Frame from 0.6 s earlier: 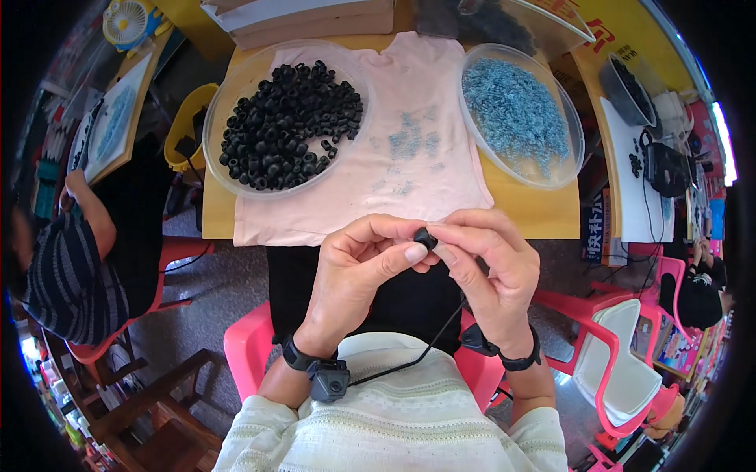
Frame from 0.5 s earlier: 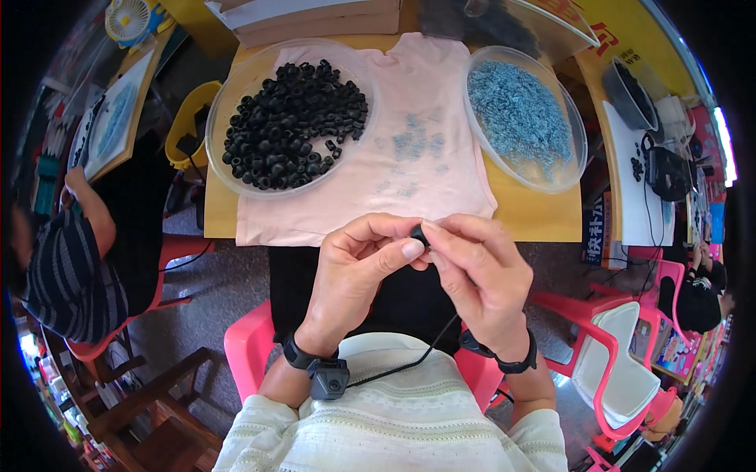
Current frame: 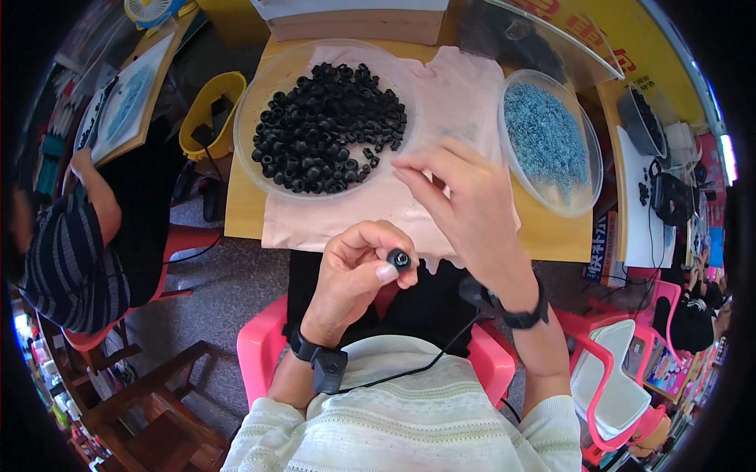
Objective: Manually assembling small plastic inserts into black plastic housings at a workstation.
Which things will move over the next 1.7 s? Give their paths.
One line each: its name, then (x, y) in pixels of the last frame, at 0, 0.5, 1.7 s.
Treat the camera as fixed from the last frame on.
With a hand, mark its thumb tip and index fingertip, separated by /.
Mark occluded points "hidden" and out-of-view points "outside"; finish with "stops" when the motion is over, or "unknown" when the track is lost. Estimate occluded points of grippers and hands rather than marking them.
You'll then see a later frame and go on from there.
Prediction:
round black plastic housing: (399, 260) (385, 262) (450, 253)
small black plastic insert: hidden (367, 148) (483, 252)
left hand: (390, 266)/(398, 246) (376, 271)/(382, 252) (441, 262)/(445, 243)
right hand: (411, 182)/(410, 172) (374, 151)/(378, 144) (492, 260)/(488, 240)

